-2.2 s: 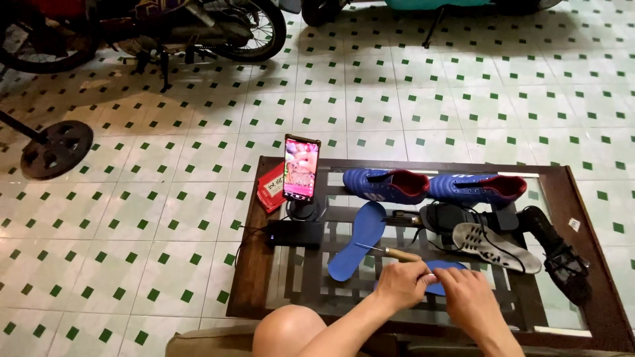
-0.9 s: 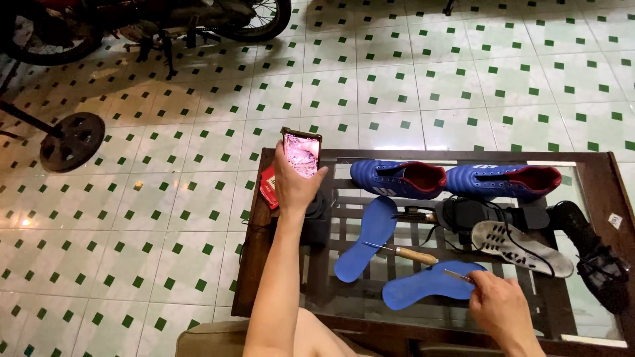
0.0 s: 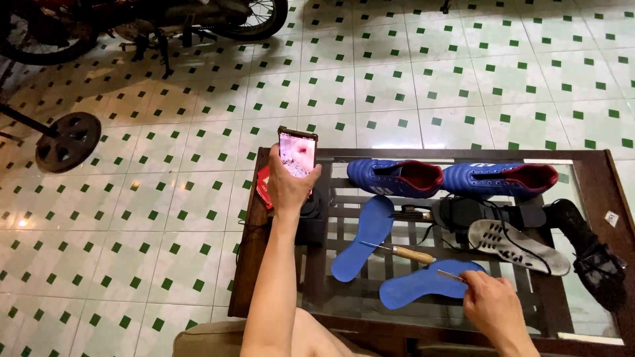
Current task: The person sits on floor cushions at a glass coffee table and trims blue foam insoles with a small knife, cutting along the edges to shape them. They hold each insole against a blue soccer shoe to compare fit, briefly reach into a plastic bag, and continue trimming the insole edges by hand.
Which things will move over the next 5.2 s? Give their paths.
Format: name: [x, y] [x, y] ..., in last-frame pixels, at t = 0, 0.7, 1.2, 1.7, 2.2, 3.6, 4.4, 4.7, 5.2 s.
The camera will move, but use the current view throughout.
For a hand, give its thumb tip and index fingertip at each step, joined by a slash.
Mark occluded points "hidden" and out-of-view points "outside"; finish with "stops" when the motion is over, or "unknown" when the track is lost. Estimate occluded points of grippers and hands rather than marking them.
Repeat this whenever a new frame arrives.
blue foam insole: [429, 283] [429, 283] [436, 277] [442, 291] [447, 295] [460, 334] stops
small silver knife: [451, 276] [450, 275] [455, 280] [466, 288] [476, 273] hidden [497, 281] stops
wooden-handled flat-tip scraping tool: [416, 214] [416, 214] [416, 214] [416, 214] [416, 214] [416, 214] [424, 232] [451, 293] [482, 279]
left hand: [318, 168]/[278, 144] [322, 169]/[275, 147] [405, 278]/[401, 256] [408, 303]/[400, 284] [401, 293]/[395, 281] [386, 226]/[386, 218] [395, 228]/[389, 236] [429, 288]/[431, 291] [417, 270]/[412, 282]
right hand: [474, 290]/[465, 279] [472, 289]/[464, 278] [471, 287]/[465, 275] [479, 296]/[463, 281] [485, 291]/[482, 278] [471, 285]/[471, 272] [441, 282]/[448, 260] [448, 290]/[463, 270] [478, 281]/[484, 265]

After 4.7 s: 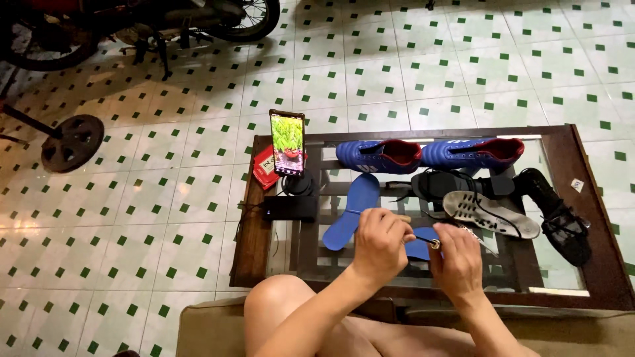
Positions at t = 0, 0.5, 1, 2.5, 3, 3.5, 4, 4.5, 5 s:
blue foam insole: [419, 245] [419, 245] [419, 245] [413, 245] [400, 189] [391, 185] [383, 186] [374, 186] [381, 185]
wooden-handled flat-tip scraping tool: [429, 241] [460, 235] [420, 245] [435, 233] [444, 219] [434, 226] [426, 226] [415, 238] [412, 246]
left hand: [407, 233]/[408, 233] [398, 220]/[394, 229] [426, 241]/[424, 239] [395, 234]/[426, 251] [369, 211]/[425, 245] [367, 212]/[416, 239] [367, 211]/[412, 237] [364, 208]/[407, 234] [365, 207]/[409, 241]
right hand: [429, 242]/[439, 222] [456, 236]/[459, 221] [419, 262]/[418, 257] [422, 239]/[421, 230] [449, 231]/[450, 215] [444, 235]/[444, 218] [434, 236]/[433, 219] [425, 239]/[424, 224] [429, 243]/[427, 228]

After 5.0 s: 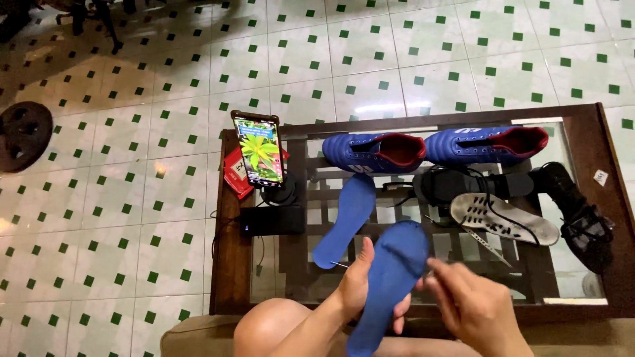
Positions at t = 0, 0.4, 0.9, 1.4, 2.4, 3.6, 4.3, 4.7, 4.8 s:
blue foam insole: [389, 284] [395, 296] stops
wooden-handled flat-tip scraping tool: [421, 275] [461, 247] [454, 252] [454, 249] [452, 255] [459, 252] [458, 253] [442, 258] [454, 253]
left hand: [361, 234]/[418, 277] [380, 239]/[428, 302] [393, 250]/[433, 301] stops
right hand: [441, 275]/[439, 257] [477, 258]/[470, 235] [473, 259]/[464, 239] [477, 259]/[464, 239] [475, 259]/[461, 243] stops

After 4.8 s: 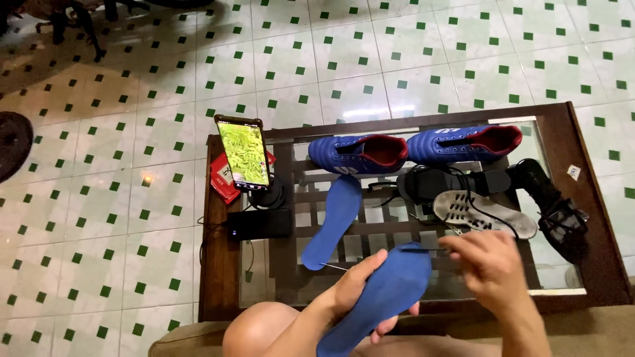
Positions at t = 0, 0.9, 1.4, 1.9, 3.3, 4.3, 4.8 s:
blue foam insole: [382, 297] [372, 288] [384, 292] [384, 287] [388, 296] stops
wooden-handled flat-tip scraping tool: [437, 249] [444, 239] [435, 238] [453, 247] [438, 257] [446, 252] [446, 249]
left hand: [380, 247]/[417, 293] [369, 243]/[408, 281] [375, 242]/[416, 271] [375, 266]/[402, 230] [378, 278]/[414, 248] [377, 279]/[415, 252] [376, 277]/[412, 258]
right hand: [455, 256]/[441, 241] [463, 252]/[452, 232] [426, 253]/[427, 236] [464, 252]/[464, 244] [451, 258]/[450, 245] [453, 255]/[452, 244] [454, 250]/[454, 243]

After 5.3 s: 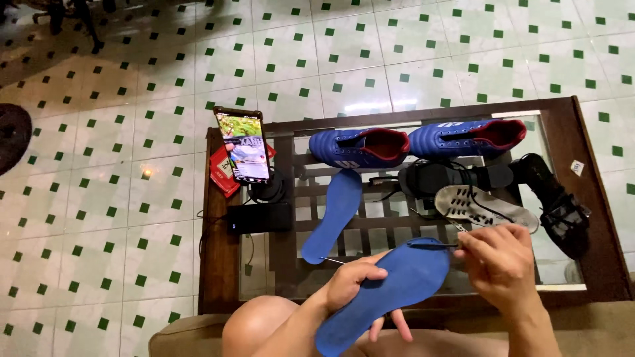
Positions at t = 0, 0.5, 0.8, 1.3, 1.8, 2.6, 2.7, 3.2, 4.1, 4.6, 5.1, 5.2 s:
blue foam insole: [388, 292] [388, 292] [387, 293] [388, 294] [391, 293] [390, 283] [391, 282] [398, 284] [408, 291] [406, 293] stops
wooden-handled flat-tip scraping tool: [447, 246] [448, 248] [449, 247] [447, 249] [445, 250] [456, 250] [448, 254] [410, 271] [416, 270] [419, 265] [427, 260] [421, 263]
left hand: [379, 275]/[414, 256] [378, 277]/[414, 258] [379, 278]/[414, 258] [380, 279]/[416, 264] [379, 281]/[416, 260] [379, 279]/[411, 248] [380, 278]/[410, 248] [386, 291]/[411, 249] [387, 296]/[409, 249] stops
right hand: [455, 250]/[455, 240] [457, 250]/[456, 240] [456, 250]/[455, 240] [455, 249]/[453, 239] [455, 252]/[455, 242] [459, 262]/[464, 249] [458, 270]/[462, 257] [437, 296]/[423, 263] [434, 293]/[430, 268] [439, 289]/[436, 264] [443, 283]/[438, 261] [440, 284]/[439, 261]

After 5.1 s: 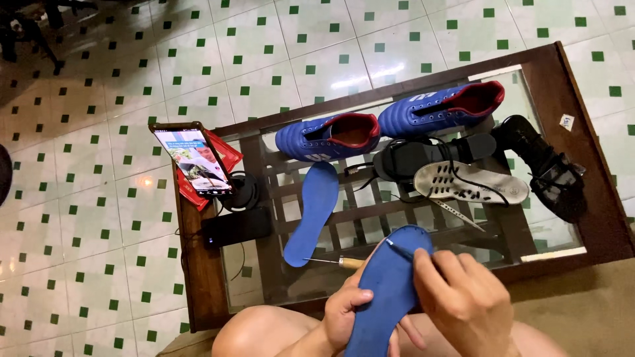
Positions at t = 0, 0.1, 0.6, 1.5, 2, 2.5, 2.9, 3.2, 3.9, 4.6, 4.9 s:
wooden-handled flat-tip scraping tool: [403, 252] [397, 256] [402, 249] [398, 250] [398, 252] [405, 243] [407, 241] [409, 241] [408, 243] [383, 261] [384, 260]
right hand: [422, 274]/[413, 253] [419, 276]/[413, 253] [418, 267]/[411, 251] [416, 267]/[411, 252] [420, 267]/[413, 250] [425, 265]/[412, 248] [428, 255]/[420, 246] [426, 254]/[420, 244] [429, 256]/[422, 245] [408, 277]/[398, 257] [410, 279]/[399, 258]

